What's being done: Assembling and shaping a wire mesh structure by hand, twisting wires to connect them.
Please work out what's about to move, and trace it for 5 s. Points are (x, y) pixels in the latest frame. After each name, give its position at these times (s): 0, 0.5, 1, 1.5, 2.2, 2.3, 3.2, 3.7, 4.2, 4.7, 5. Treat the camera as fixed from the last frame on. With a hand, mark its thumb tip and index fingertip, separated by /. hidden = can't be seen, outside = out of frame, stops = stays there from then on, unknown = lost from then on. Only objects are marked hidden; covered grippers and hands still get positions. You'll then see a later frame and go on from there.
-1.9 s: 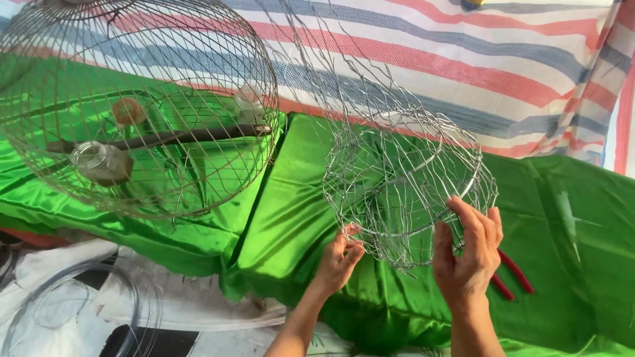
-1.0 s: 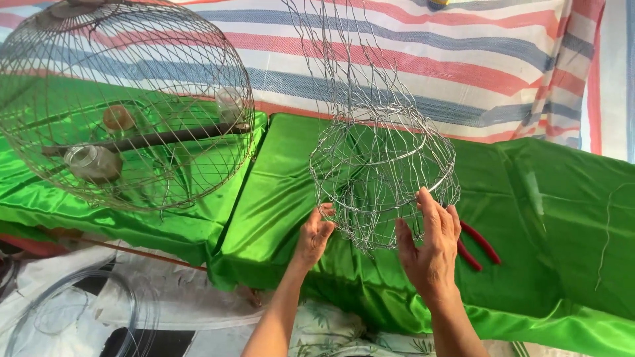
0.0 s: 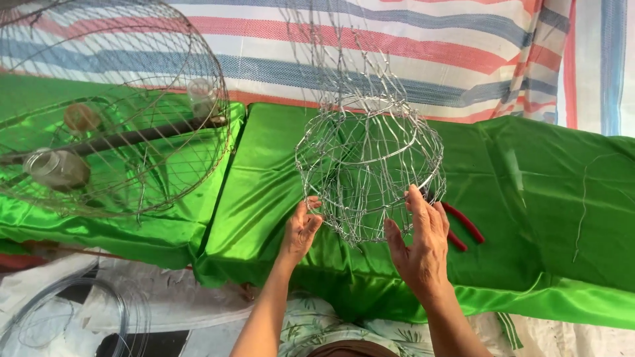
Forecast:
unfinished silver wire cage: (370, 171) (370, 177) (399, 176) (408, 174) (406, 178) (407, 178) (404, 177) (405, 177) (406, 180) (390, 181) (363, 182)
left hand: (321, 217)/(317, 200) (324, 229)/(316, 207) (336, 227)/(332, 212) (340, 229)/(329, 205) (366, 215)/(342, 176) (367, 215)/(342, 177) (368, 219)/(339, 180) (370, 219)/(341, 180) (367, 221)/(340, 181) (337, 226)/(320, 190) (286, 209)/(302, 182)
right hand: (387, 221)/(413, 188) (420, 202)/(431, 183) (459, 194)/(472, 175) (468, 196)/(472, 181) (462, 200)/(467, 188) (463, 200)/(466, 189) (461, 198)/(466, 185) (463, 198)/(466, 185) (478, 194)/(465, 188) (468, 203)/(449, 192) (421, 228)/(432, 200)

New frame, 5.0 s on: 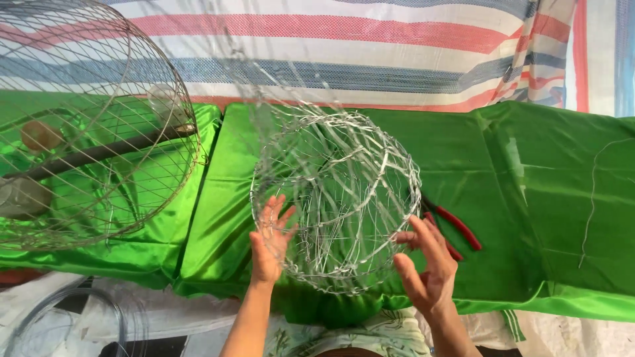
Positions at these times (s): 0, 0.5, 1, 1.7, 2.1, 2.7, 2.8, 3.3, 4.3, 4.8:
unfinished silver wire cage: (336, 199) (326, 188) (316, 190) (324, 198) (319, 190) (317, 190) (320, 189) (323, 189) stops
left hand: (253, 234)/(274, 197) (249, 189)/(276, 172) (242, 189)/(273, 175) (244, 190)/(282, 176) (235, 196)/(259, 180) (307, 262)/(281, 228) (317, 259)/(291, 225) (329, 256)/(290, 218) (320, 252)/(291, 217) (323, 246)/(292, 218)
right hand: (400, 255)/(413, 220) (355, 276)/(373, 243) (382, 254)/(397, 213) (371, 257)/(378, 252) (358, 244)/(370, 242) (361, 244)/(389, 202) (363, 246)/(391, 202) (365, 250)/(384, 211) (362, 255)/(365, 257) (356, 263)/(360, 263)

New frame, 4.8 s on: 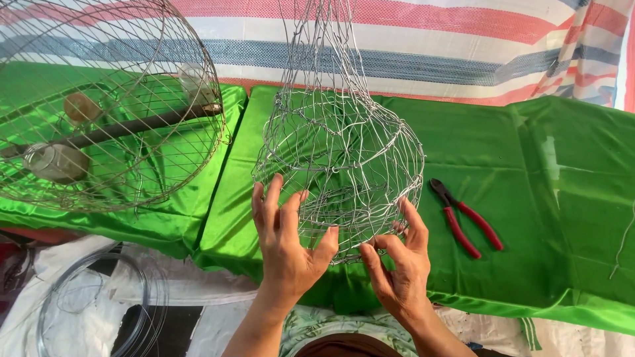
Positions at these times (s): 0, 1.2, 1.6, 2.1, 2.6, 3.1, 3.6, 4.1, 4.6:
unfinished silver wire cage: (340, 174) (332, 180) (332, 182) (327, 186) (337, 193) (351, 146) (344, 155) (334, 161) (329, 163)
left hand: (332, 228)/(304, 198) (327, 225)/(289, 198) (319, 228)/(288, 202) (313, 230)/(284, 203) (309, 247)/(292, 213) (294, 179)/(297, 160) (279, 195)/(270, 160) (255, 173)/(272, 164) (252, 174)/(265, 169)
right hand: (365, 248)/(369, 249) (333, 271)/(344, 268) (336, 275)/(343, 264) (393, 255)/(412, 231) (408, 227)/(404, 194) (396, 189)/(399, 175) (384, 204)/(394, 175) (391, 185)/(399, 157) (393, 187)/(402, 159)

